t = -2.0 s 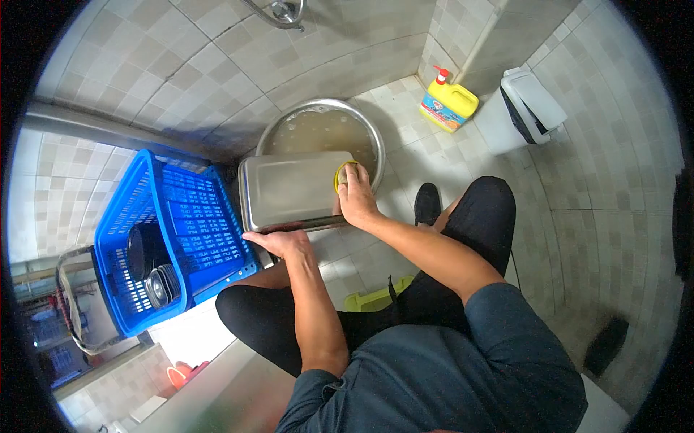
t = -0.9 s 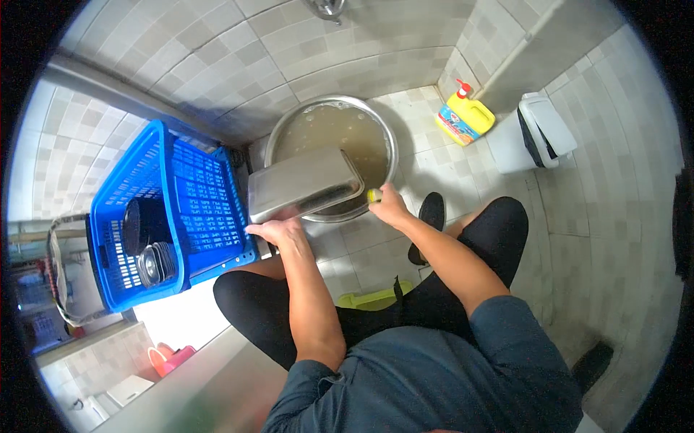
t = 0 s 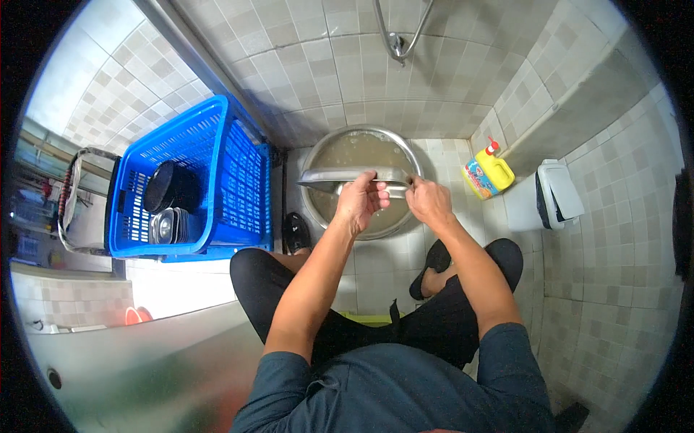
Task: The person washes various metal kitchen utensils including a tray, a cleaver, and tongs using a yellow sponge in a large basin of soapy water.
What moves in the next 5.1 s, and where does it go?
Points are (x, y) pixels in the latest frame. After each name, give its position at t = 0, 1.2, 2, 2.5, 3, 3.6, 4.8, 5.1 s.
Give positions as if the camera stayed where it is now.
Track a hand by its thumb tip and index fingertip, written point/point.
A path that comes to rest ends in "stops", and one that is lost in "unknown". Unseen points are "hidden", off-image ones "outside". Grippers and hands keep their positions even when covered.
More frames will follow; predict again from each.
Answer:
rectangular steel tray: (354, 178) (371, 120) (381, 107) (361, 106) (369, 111) (409, 108) (380, 126) (372, 124)
yellow scrubbing sponge: hidden (442, 126) (416, 64) (438, 106) (430, 146) (460, 156) (429, 160) (423, 153)
left hand: (368, 170)/(375, 179) (331, 141)/(333, 141) (348, 134)/(352, 135) (331, 134)/(333, 134) (331, 142)/(336, 143) (368, 132)/(371, 129) (332, 119)/(345, 135) (315, 118)/(326, 119)
right hand: (412, 189)/(417, 189) (444, 103)/(444, 102) (409, 46)/(415, 48) (433, 81)/(442, 93) (423, 120)/(423, 131) (459, 135)/(459, 140) (429, 140)/(429, 140) (418, 133)/(418, 125)

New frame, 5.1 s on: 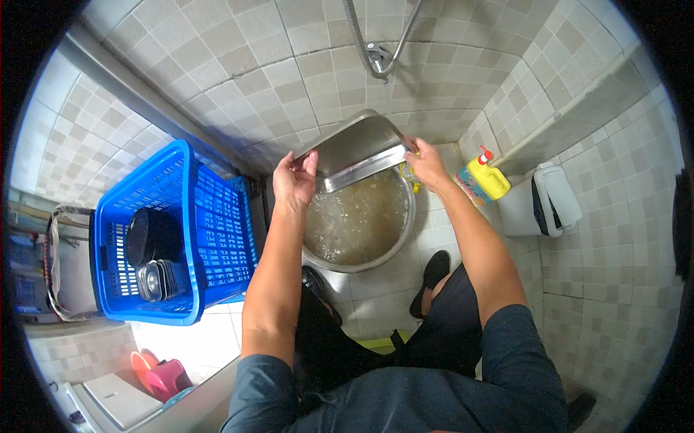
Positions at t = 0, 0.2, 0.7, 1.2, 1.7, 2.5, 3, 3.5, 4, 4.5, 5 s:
rectangular steel tray: (352, 150) (340, 146) (374, 129) (400, 125) (423, 119) (304, 172) (299, 172) (300, 166) (314, 181) (334, 174) (352, 179)
yellow scrubbing sponge: (411, 175) (426, 179) (425, 171) (428, 176) (432, 179) (393, 93) (424, 157) (408, 240) (376, 226) stops
left hand: (287, 153)/(300, 151) (305, 153)/(310, 151) (358, 135)/(359, 134) (380, 110)/(384, 110) (398, 115)/(400, 114) (290, 180)/(286, 167) (288, 177)/(282, 169) (271, 184)/(272, 163) (280, 187)/(282, 168) (278, 193)/(280, 172) (281, 200)/(282, 173)
right hand: (404, 154)/(403, 143) (414, 159)/(414, 149) (419, 149)/(413, 150) (420, 154)/(416, 156) (420, 156)/(417, 160) (388, 70)/(390, 53) (422, 131)/(405, 110) (403, 215)/(401, 206) (408, 198)/(419, 176) (425, 194)/(432, 177) (435, 192)/(445, 171)

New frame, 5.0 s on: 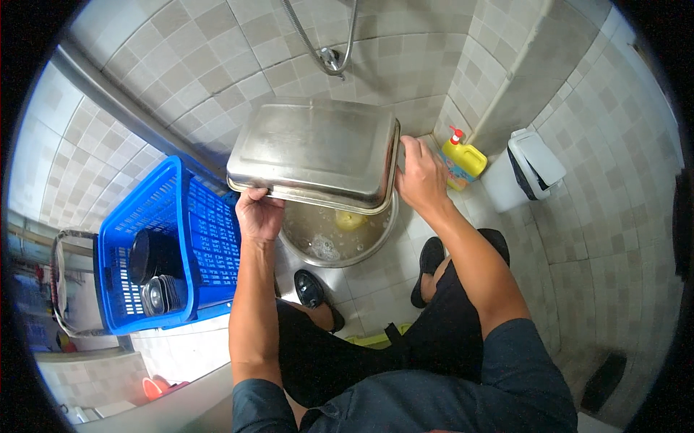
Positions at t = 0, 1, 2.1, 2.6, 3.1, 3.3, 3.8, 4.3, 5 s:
rectangular steel tray: (314, 154) (341, 168) (545, 239) (563, 209) (552, 176) (546, 171) (542, 165) stops
left hand: (261, 189)/(261, 166) (262, 179)/(275, 181) (294, 180)/(301, 183) (309, 178)/(313, 183) (304, 181)/(308, 186) (299, 184)/(304, 189) (302, 185)/(306, 190) (314, 220)/(311, 218) (332, 242)/(319, 239)
right hand: (401, 163)/(405, 141) (401, 167)/(411, 170) (567, 261)/(568, 269) (572, 253)/(570, 260) (551, 204)/(549, 205) (540, 196)/(538, 197) (519, 173)/(513, 171) (418, 176)/(418, 181) (371, 228)/(375, 219)

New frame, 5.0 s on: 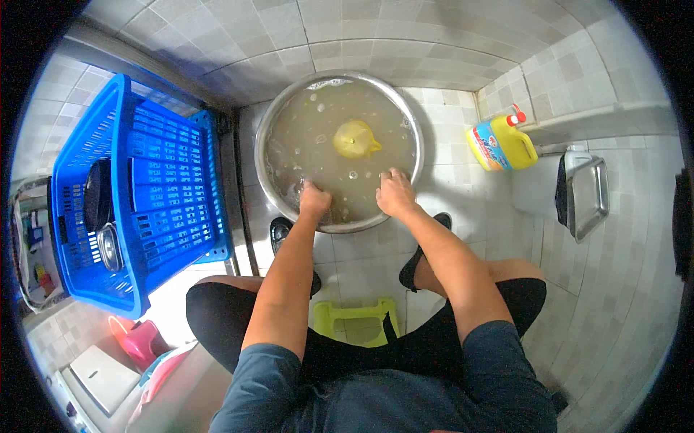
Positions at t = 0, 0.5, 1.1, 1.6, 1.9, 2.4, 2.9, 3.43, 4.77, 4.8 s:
yellow scrubbing sponge: (355, 139) (355, 139) (375, 132) (372, 179) (367, 186) (367, 179) (360, 181) (379, 169) (336, 174) (335, 172)
steel spatula with wooden handle: hidden hidden hidden hidden (315, 164) (313, 158) (319, 184) (329, 188) (334, 158) (333, 156)
left hand: (325, 189)/(309, 180) (319, 175)/(316, 175) (320, 190)/(320, 192) (312, 163)/(318, 168) (307, 157)/(310, 156) (299, 146)/(303, 149) (313, 188)/(312, 193) (337, 206)/(336, 210) (340, 205)/(343, 218) (342, 208)/(344, 220)
right hand: (378, 187)/(386, 177) (363, 152)/(379, 147) (386, 139)/(394, 134) (381, 172)/(382, 166) (377, 176)/(381, 170) (381, 173)/(382, 168) (361, 190)/(372, 168) (371, 177)/(371, 174) (338, 171)/(330, 185) (338, 169)/(331, 184)

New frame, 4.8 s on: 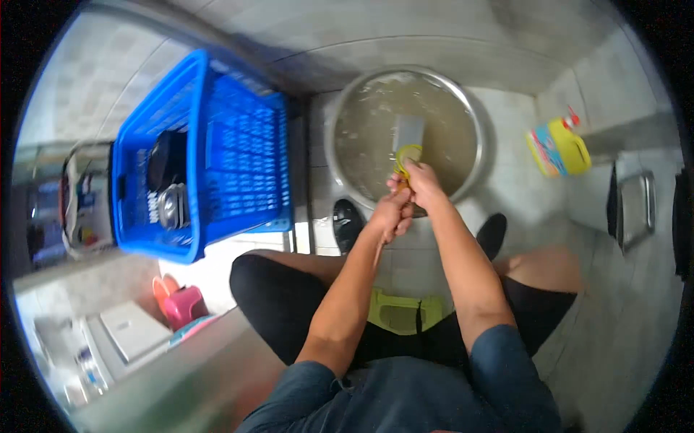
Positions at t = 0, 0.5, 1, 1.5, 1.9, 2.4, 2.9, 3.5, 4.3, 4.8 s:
yellow scrubbing sponge: (407, 158) (456, 148) (407, 147) (434, 162) (440, 162) (423, 147) (452, 160) (446, 145) (403, 153) (443, 136)
steel spatula with wooden handle: (407, 141) (420, 170) (398, 158) (419, 168) (411, 163) (422, 170) (427, 170) (427, 176) (401, 139) (425, 171)
left hand: (411, 190)/(412, 202) (420, 208)/(420, 221) (406, 200)/(393, 204) (424, 213)/(414, 212) (413, 194)/(410, 201) (416, 202)/(406, 199) (413, 204)/(410, 210) (407, 209)/(405, 221) (403, 194)/(389, 190) (407, 215)/(396, 206)
right hand: (410, 155)/(402, 169) (457, 150)/(453, 154) (403, 150)/(399, 157) (429, 141)/(426, 147) (439, 157)/(436, 159) (426, 143)/(436, 136) (460, 147)/(457, 152) (444, 135)/(439, 139) (401, 160)/(405, 162) (437, 135)/(440, 143)

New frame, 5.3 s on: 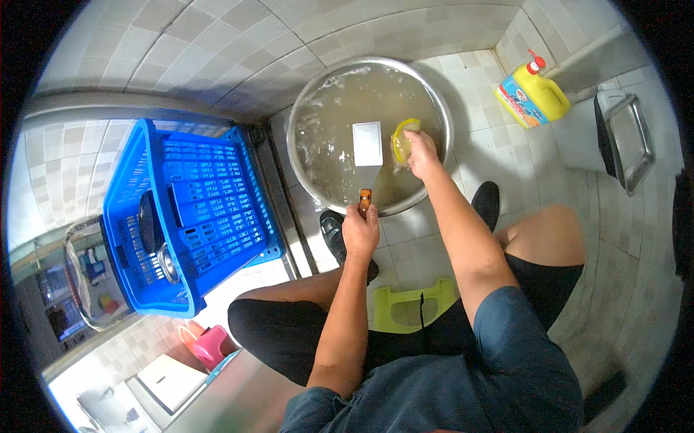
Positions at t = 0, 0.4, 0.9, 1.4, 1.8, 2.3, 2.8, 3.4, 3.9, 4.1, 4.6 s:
yellow scrubbing sponge: (403, 140) (354, 158) (400, 120) (358, 153) (351, 177) (402, 160) (377, 174) (369, 154) (387, 151) (363, 172) (340, 154)
steel spatula with wooden handle: (368, 163) (367, 136) (391, 167) (378, 156) (347, 146) (364, 152) (379, 140) (329, 93) (317, 66) (303, 64) (230, 110)
left hand: (369, 207)/(359, 210) (375, 203)/(367, 204) (383, 215)/(373, 214) (377, 197)/(381, 213) (362, 184)/(367, 193) (368, 187)/(381, 194) (381, 180)/(388, 195) (345, 98)/(356, 103) (330, 74)/(348, 73) (316, 75)/(348, 72) (248, 100)/(265, 95)
right hand: (402, 131)/(399, 131) (357, 167)/(360, 139) (393, 122)/(397, 125) (390, 141)/(374, 142) (356, 168)/(359, 172) (406, 151)/(408, 153) (379, 162)/(377, 167) (356, 142)/(357, 142) (370, 137)/(377, 130) (327, 143)/(328, 155) (344, 171)/(359, 151)

